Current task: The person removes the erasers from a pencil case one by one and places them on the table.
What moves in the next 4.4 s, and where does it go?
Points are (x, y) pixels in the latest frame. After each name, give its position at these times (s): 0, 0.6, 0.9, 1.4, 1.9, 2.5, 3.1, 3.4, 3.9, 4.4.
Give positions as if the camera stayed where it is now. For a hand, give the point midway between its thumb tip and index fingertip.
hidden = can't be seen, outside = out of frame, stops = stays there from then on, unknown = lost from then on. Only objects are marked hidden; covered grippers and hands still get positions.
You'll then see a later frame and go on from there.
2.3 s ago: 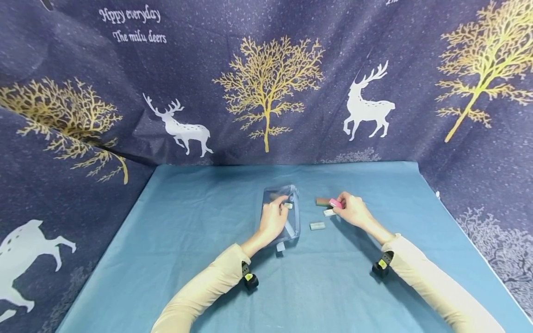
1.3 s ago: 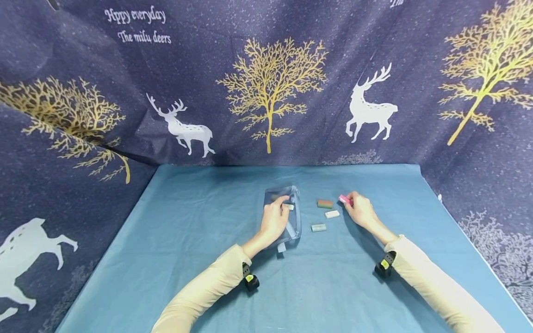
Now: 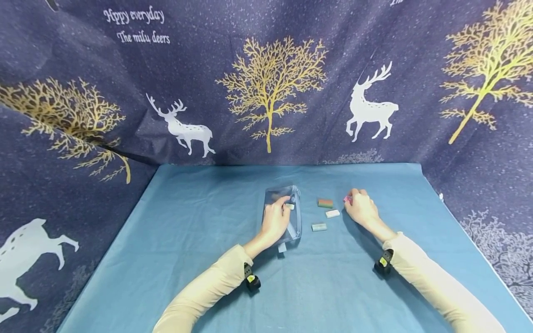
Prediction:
right hand: (348, 199) (339, 199) (328, 200) (307, 205) (298, 206) (293, 204) (287, 209) (287, 211) (287, 214) (291, 216)

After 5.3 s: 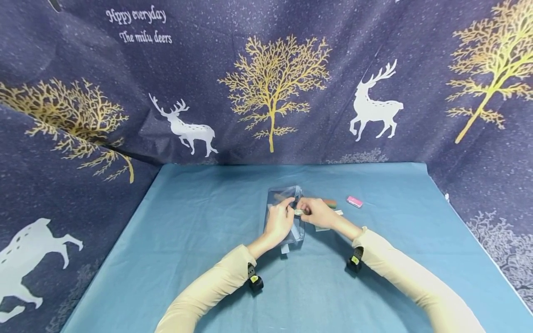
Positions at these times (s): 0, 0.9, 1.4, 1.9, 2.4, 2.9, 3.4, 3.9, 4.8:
rounded pale cream eraser: (298, 212) (301, 214) (303, 215) (304, 212) (306, 212) (309, 212) (312, 213) (315, 216) (317, 226)
right hand: (299, 215) (302, 217) (304, 216) (304, 214) (306, 214) (309, 215) (311, 214) (314, 217) (315, 229)

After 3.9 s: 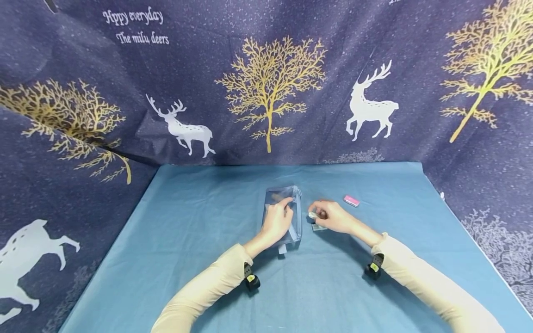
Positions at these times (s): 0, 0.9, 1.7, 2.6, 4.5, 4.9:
rounded pale cream eraser: (312, 216) (314, 225) (316, 239) stops
right hand: (311, 217) (312, 228) (314, 243) (302, 226) (288, 230) (283, 230)

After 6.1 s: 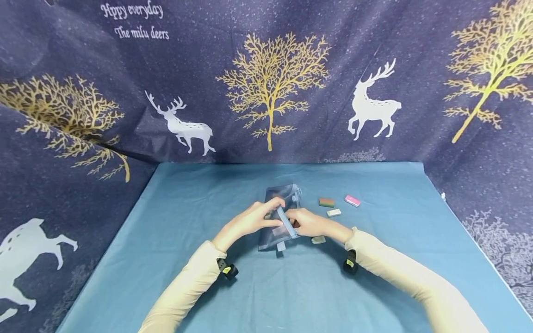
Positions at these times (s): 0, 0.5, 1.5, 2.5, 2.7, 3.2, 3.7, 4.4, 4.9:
pale pink and white labeled eraser: hidden hidden (293, 220) (295, 219) (296, 218) (298, 218) (301, 216) (303, 214) (305, 212)
right hand: (286, 228) (287, 231) (292, 222) (299, 219) (299, 219) (302, 218) (306, 217) (307, 214) (310, 213)

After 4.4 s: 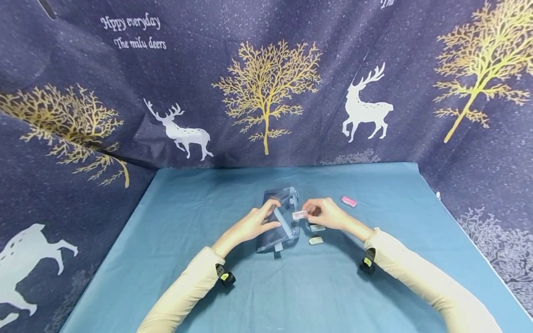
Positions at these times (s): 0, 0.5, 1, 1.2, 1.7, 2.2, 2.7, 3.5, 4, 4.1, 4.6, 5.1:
pale pink and white labeled eraser: (300, 215) (302, 213) (303, 209) (305, 208) (307, 204) (308, 202) (311, 200) stops
right hand: (304, 215) (306, 214) (307, 210) (308, 210) (311, 206) (313, 203) (315, 201) stops

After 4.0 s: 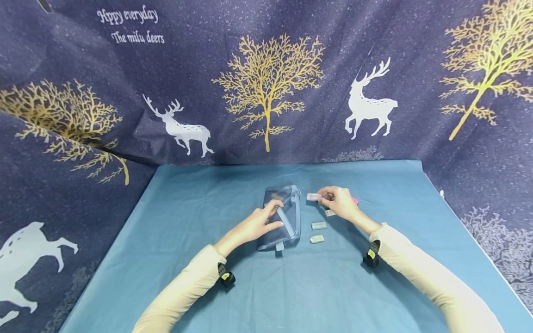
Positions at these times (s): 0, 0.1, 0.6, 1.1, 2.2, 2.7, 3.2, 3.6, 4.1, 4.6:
right hand: (318, 197) (318, 197) (319, 196) (317, 197) (312, 195) (311, 194) (313, 195) (312, 195) (298, 208) (286, 217)

